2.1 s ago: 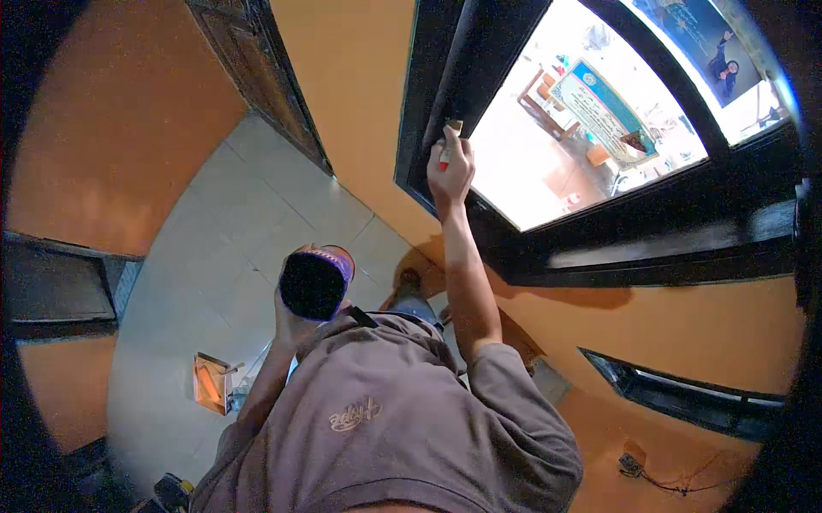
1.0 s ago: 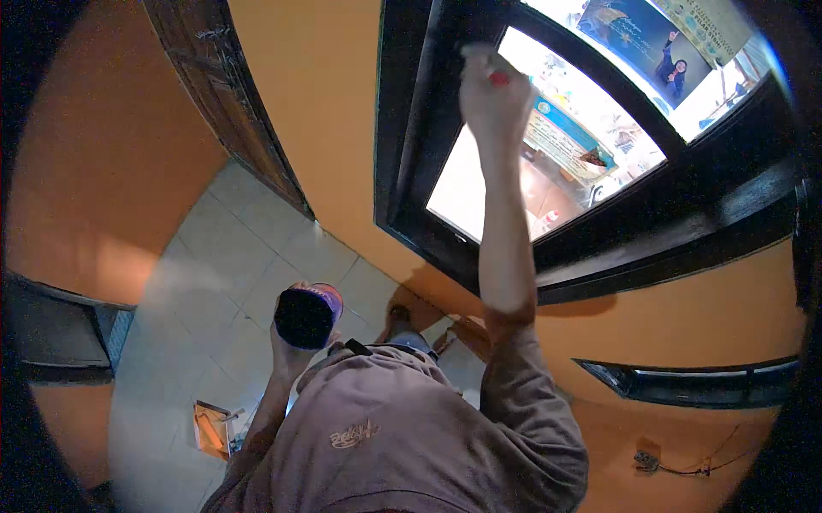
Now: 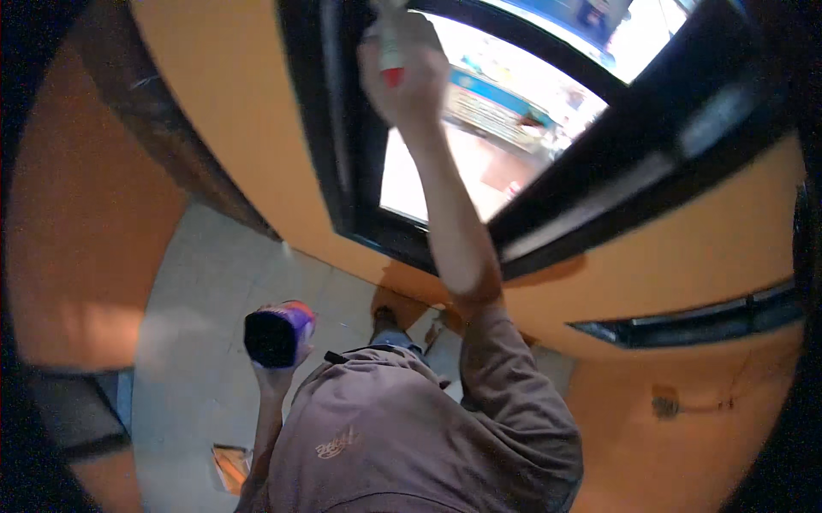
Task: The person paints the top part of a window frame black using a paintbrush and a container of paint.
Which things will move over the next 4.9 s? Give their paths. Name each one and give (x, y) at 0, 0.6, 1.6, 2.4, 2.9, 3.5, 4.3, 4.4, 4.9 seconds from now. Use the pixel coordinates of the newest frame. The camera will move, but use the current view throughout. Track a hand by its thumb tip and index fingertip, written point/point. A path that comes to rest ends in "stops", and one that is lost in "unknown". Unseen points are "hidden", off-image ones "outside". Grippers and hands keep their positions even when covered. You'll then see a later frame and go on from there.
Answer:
white paintbrush with red tip: (388, 32) (386, 20) (361, 298) (348, 298) (338, 301) (335, 308) stops
purple can of black paint: (277, 335) (282, 330) (321, 290) stops
left hand: (310, 349)/(272, 310) (312, 350)/(274, 306) (337, 314)/(312, 277) (352, 314)/(329, 283) stops
right hand: (372, 42)/(378, 13) (370, 27)/(381, 6) (363, 301)/(367, 293) (353, 324)/(356, 289) (427, 267)/(430, 260) (426, 235)/(426, 241) (432, 240)/(428, 244) stops

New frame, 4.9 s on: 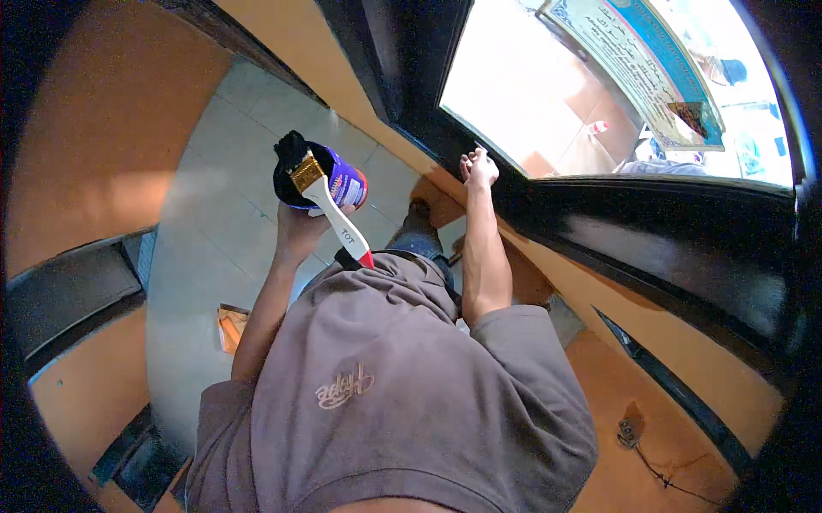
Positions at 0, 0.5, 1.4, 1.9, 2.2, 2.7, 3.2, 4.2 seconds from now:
white paintbrush with red tip: (324, 199) (348, 187) outside outside (456, 38) (454, 53) (455, 74) (451, 120)
purple can of black paint: (319, 178) (328, 168) (349, 156) (326, 167) (336, 170) (340, 172) (338, 170) (356, 188)
left hand: (351, 207)/(321, 169) (357, 205)/(324, 156) (379, 195)/(340, 132) (358, 206)/(323, 147) (367, 209)/(333, 151) (373, 206)/(341, 154) (371, 203)/(338, 154) (391, 228)/(357, 173)
right hand: (480, 143)/(474, 149) (361, 256)/(393, 184) unknown

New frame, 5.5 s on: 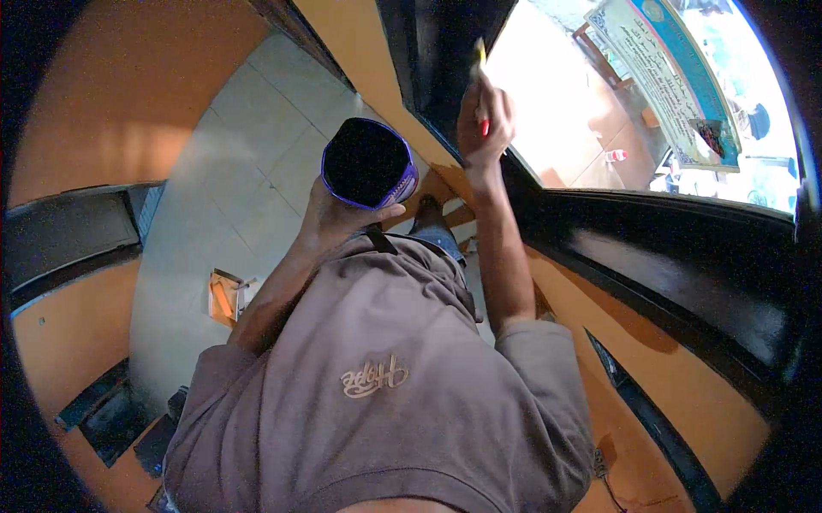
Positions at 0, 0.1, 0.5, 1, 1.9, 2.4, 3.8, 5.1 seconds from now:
white paintbrush with red tip: (480, 77) (474, 122) (491, 79) (469, 98) (454, 115) (444, 112) hidden hidden
purple can of black paint: (369, 165) (368, 163) (348, 158) (337, 160) (347, 163) (337, 166) (343, 127) (306, 102)
left hand: (402, 207)/(374, 151) (401, 208)/(374, 149) (382, 198)/(351, 144) (369, 200)/(345, 146) (382, 199)/(352, 155) (374, 203)/(344, 156) (359, 164)/(341, 104) (339, 135)/(322, 75)
right hand: (476, 84)/(479, 68) (471, 116)/(473, 106) (489, 85)/(492, 71) (467, 103)/(467, 87) (446, 113)/(451, 101) (440, 115)/(442, 102) unknown

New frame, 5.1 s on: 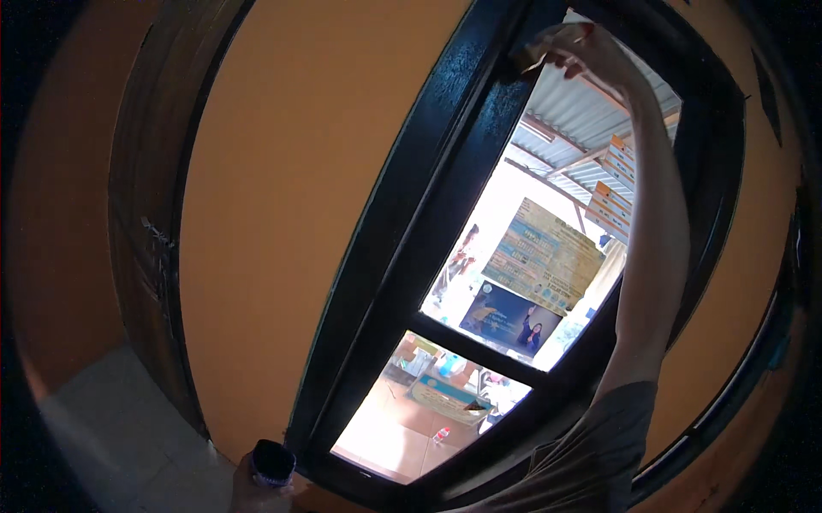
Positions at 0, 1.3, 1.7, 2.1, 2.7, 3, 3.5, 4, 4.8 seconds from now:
white paintbrush with red tip: (539, 53) (560, 38) (542, 97) (494, 148) (474, 251) (487, 220) (455, 276) (456, 296) (431, 333)
purple can of black paint: (271, 464) (244, 436) (243, 435) (245, 437) (249, 441) (249, 443) (235, 460) (252, 474) (299, 491)
left hand: (305, 485)/(276, 447) (268, 464)/(247, 422) (265, 464)/(247, 424) unknown
right hand: (545, 39)/(540, 38) (557, 38)/(554, 23) (545, 106)/(544, 90) (487, 156)/(499, 161) (472, 274)/(463, 247) (475, 240)/(493, 236) (445, 285)/(446, 271) (454, 301)/(460, 286) (416, 335)/(436, 317)

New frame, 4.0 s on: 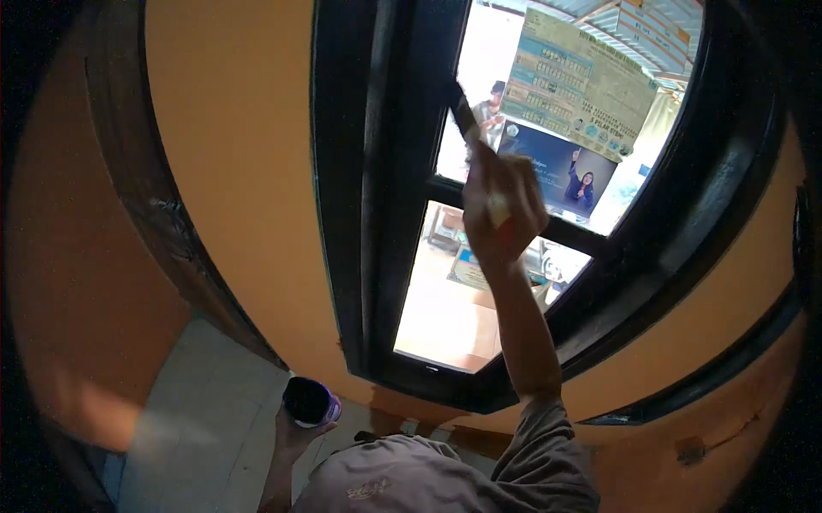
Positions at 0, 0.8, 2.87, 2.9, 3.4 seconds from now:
white paintbrush with red tip: (478, 147) (458, 202) (405, 386) (407, 382) (429, 363)
purple can of black paint: (311, 403) (358, 411) (362, 387) (360, 388) (367, 388)
left hand: (336, 422)/(307, 388) (390, 427)/(350, 397) (362, 397)/(329, 371) (361, 398)/(327, 372) (375, 402)/(333, 376)
right hand: (478, 155)/(479, 133) (441, 209)/(459, 180) (408, 381)/(402, 379) (412, 373)/(406, 374) (447, 344)/(430, 357)

